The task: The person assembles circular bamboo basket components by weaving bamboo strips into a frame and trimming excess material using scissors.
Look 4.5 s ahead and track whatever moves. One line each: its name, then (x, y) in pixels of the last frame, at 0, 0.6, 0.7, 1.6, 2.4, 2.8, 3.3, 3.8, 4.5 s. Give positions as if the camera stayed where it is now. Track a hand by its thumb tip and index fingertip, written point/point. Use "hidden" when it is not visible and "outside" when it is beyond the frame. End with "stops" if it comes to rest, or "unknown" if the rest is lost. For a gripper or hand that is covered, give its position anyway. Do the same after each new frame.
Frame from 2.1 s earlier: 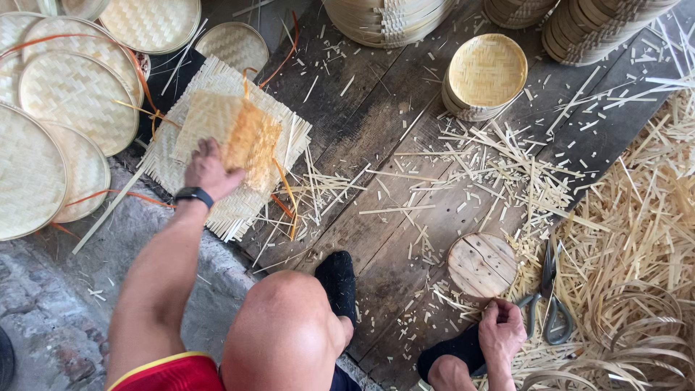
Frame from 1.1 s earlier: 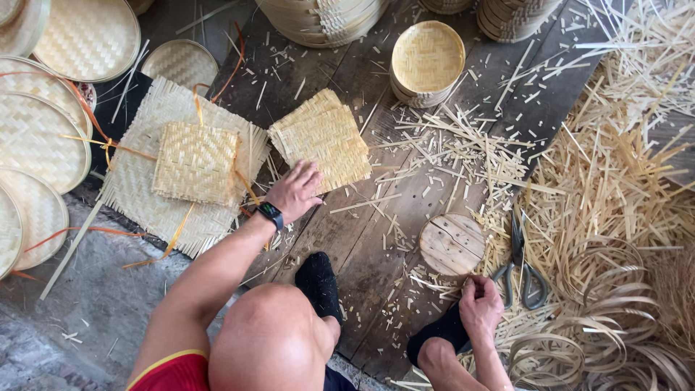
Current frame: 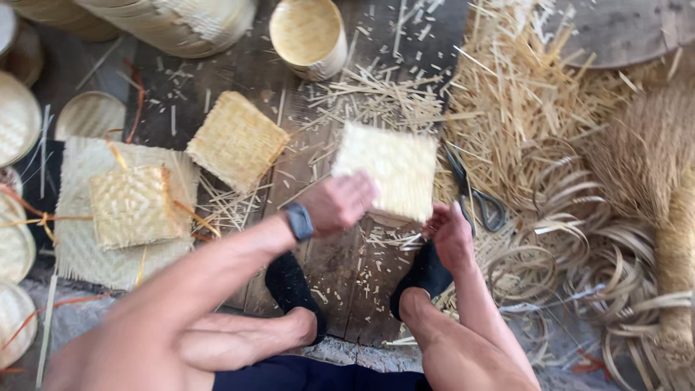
single woven bamboo mat (basket base): (386, 172) (394, 196) (395, 196) (398, 194) (387, 195) stops
thin bamboo ring: hidden hidden hidden hidden (592, 222) (573, 255) (645, 243) (541, 263) (459, 325)
left hand: (364, 199)/(373, 186) (371, 196)/(364, 190) (371, 196)/(364, 192) (370, 197)/(364, 193) (369, 192)/(347, 174) (349, 173)/(324, 153) (371, 172)/(355, 152) (504, 224)/(520, 215) (433, 192)/(433, 261)
right hand: (444, 205)/(432, 206) (423, 208)/(428, 205) (425, 209)/(443, 198) (398, 228)/(398, 202) (594, 255)/(611, 252) (600, 249)/(610, 248) (645, 285)/(659, 285) (577, 296)/(579, 287) (460, 272)/(450, 261)

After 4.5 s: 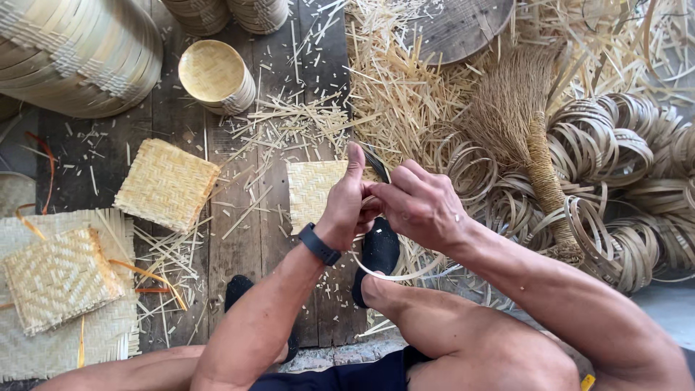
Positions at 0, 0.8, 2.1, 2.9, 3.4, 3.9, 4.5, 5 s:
single woven bamboo mat (basket base): (317, 194) (317, 194) (317, 194) (317, 194) (317, 194) (317, 194) (335, 191) (336, 190)
thin bamboo ring: (397, 239) (342, 192) (324, 196) (324, 194) (326, 196) (326, 197) (332, 195) (333, 193)
left hand: (347, 147)/(364, 201) (300, 154)/(308, 164) (295, 192)/(294, 187) (296, 191)/(292, 187) (296, 195)/(292, 192) (298, 196)/(291, 193) (331, 169)/(330, 164) (332, 165)/(329, 161)
right hand: (385, 198)/(373, 187) (378, 148)/(363, 166) (348, 188)/(353, 185) (351, 188)/(354, 184) (351, 191)/(356, 187) (350, 191)/(355, 186) (328, 219)/(329, 234) (336, 218)/(336, 229)

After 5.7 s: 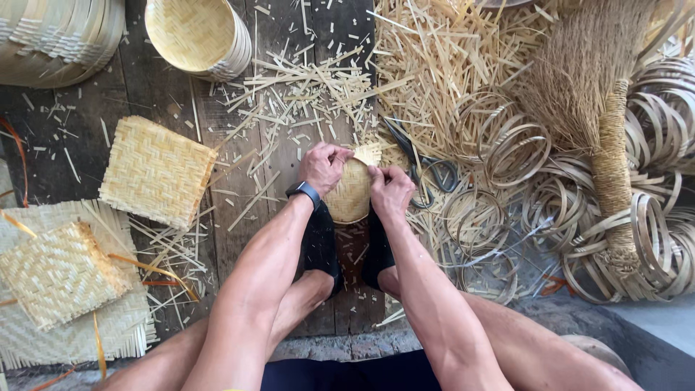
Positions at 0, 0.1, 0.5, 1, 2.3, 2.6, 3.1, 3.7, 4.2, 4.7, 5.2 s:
single woven bamboo mat (basket base): (351, 187) (351, 188) (348, 191) (350, 193) (343, 193) (342, 186) (340, 190) (356, 162) (350, 164) (349, 172) (352, 175)
thin bamboo ring: (350, 190) (350, 191) (348, 192) (350, 193) (343, 192) (343, 189) (339, 189) (354, 163) (349, 165) (348, 173) (351, 176)
round wooden mold block: hidden hidden hidden hidden hidden hidden (338, 192) (353, 170) (350, 171) (348, 179) (352, 179)
large dark metal scissors: (417, 161) (417, 161) (417, 161) (417, 161) (417, 161) (417, 161) (417, 161) (416, 159) (414, 165) (413, 189) (408, 179)
left hand: (351, 154)/(345, 156) (355, 153)/(344, 158) (352, 153)/(344, 157) (352, 154)/(344, 161) (317, 172)/(312, 181) (331, 179)/(317, 159) (338, 224)/(338, 216) (369, 189)/(359, 154) (366, 190)/(365, 153) (369, 197)/(340, 158) (369, 195)/(346, 159)
right hand: (372, 167)/(379, 174) (372, 165)/(378, 174) (363, 162)/(368, 156) (373, 174)/(377, 171) (334, 141)/(346, 146) (502, 161)/(521, 156) (447, 230)/(450, 226) (423, 196)/(434, 181) (428, 200)/(443, 178) (416, 206)/(442, 191) (419, 189)/(438, 183)

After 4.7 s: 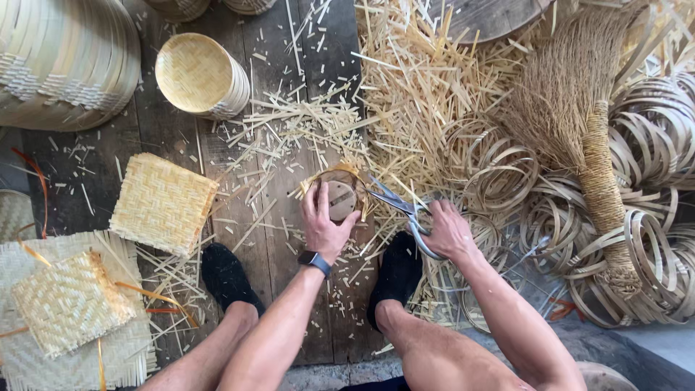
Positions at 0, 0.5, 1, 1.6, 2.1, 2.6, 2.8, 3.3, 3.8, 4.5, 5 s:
single woven bamboo mat (basket base): (338, 193) (342, 197) (343, 200) (339, 201) (341, 203) (342, 207) (343, 207) (342, 209) stops
thin bamboo ring: (338, 194) (342, 198) (343, 201) (339, 203) (341, 204) (342, 208) (343, 208) (342, 209) stops
round wooden mold block: (338, 200) (343, 200) (344, 204) (343, 205) (346, 208) (346, 212) stops
large dark metal scissors: (406, 209) (403, 199) (408, 195) (394, 196) (390, 195) (386, 193) (402, 198) (413, 192) (400, 199) (386, 198) (389, 200)
left hand: (359, 217)/(330, 181) (360, 215)/(336, 182) (352, 224)/(349, 184) (360, 217)/(336, 186) (359, 220)/(345, 188) (352, 232)/(358, 202) (361, 229)/(342, 195) (347, 235)/(351, 196) (355, 230)/(337, 194) (354, 230)/(352, 203) (341, 234)/(354, 212)
right hand: (405, 224)/(432, 210) (411, 209)/(429, 202) (416, 208)/(437, 198) (403, 209)/(424, 194) (405, 204)/(421, 192) (403, 201)/(416, 188) (418, 203)/(429, 196) (420, 203)/(440, 197) (416, 204)/(429, 197) (402, 208)/(416, 191) (404, 211)/(419, 195)

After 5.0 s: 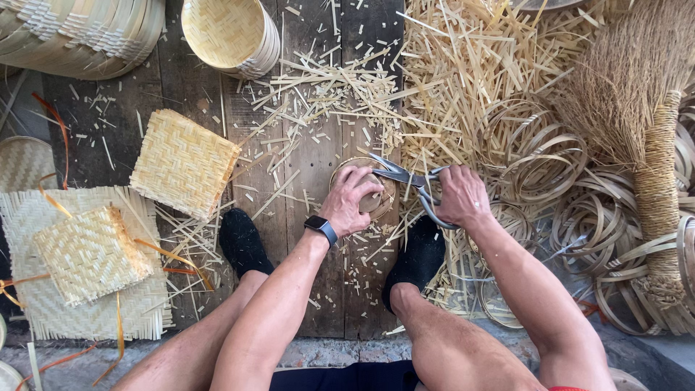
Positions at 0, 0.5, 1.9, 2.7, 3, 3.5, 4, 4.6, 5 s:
single woven bamboo mat (basket base): (362, 188) (361, 190) (366, 192) (369, 194) (370, 193) (366, 192) (366, 193) (375, 184) (376, 184)
thin bamboo ring: (362, 188) (361, 190) (366, 192) (369, 194) (370, 193) (366, 192) (366, 193) (375, 184) (376, 184)
round wooden mold block: (366, 192) (365, 193) (366, 196) (368, 195) (372, 195) (367, 187) (367, 190) (381, 198) (382, 196)
large dark metal scissors: (415, 180) (432, 178) (438, 159) (435, 163) stops
left hand: (362, 212)/(378, 190) (371, 208)/(371, 176) (366, 168)/(355, 159) (344, 164)/(339, 164) (348, 189)/(342, 182) (340, 198)/(344, 188) (346, 210)/(348, 197) (365, 184)/(365, 172) (365, 175)/(368, 168)
right hand: (430, 193)/(448, 178) (433, 197)/(458, 184) (441, 189)/(459, 165) (398, 195)/(408, 189) (399, 197)/(400, 195) (392, 205)/(390, 205) (389, 204)/(393, 207) (363, 210)/(396, 189) (365, 206)/(394, 192)

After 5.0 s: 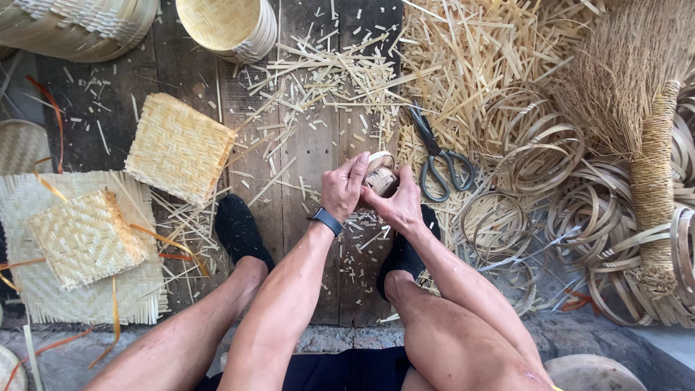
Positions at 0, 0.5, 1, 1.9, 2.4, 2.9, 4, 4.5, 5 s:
single woven bamboo mat (basket base): (375, 168) (373, 164) (313, 173) (354, 206) (360, 195) (363, 183) outside outside outside
thin bamboo ring: (375, 168) (373, 164) (313, 173) (354, 206) (360, 195) (363, 183) outside outside outside
round wooden mold block: (380, 181) (382, 183) (359, 185) hidden hidden hidden (360, 193) stops
left hand: (364, 159)/(367, 152) (356, 153)/(359, 154) (283, 143)/(294, 154) (351, 162)/(354, 170) (331, 181)/(335, 174) (354, 224)/(359, 202) (215, 39)/(226, 30) (221, 55)/(201, 22) (201, 163)/(187, 145)
right hand: (364, 191)/(392, 177) (363, 192)/(396, 178) (365, 200)/(377, 171) (378, 174)/(376, 170) (388, 171)/(390, 168) (395, 170)/(396, 167) (392, 203)/(394, 200) (394, 205)/(396, 202) (394, 208)/(399, 206)

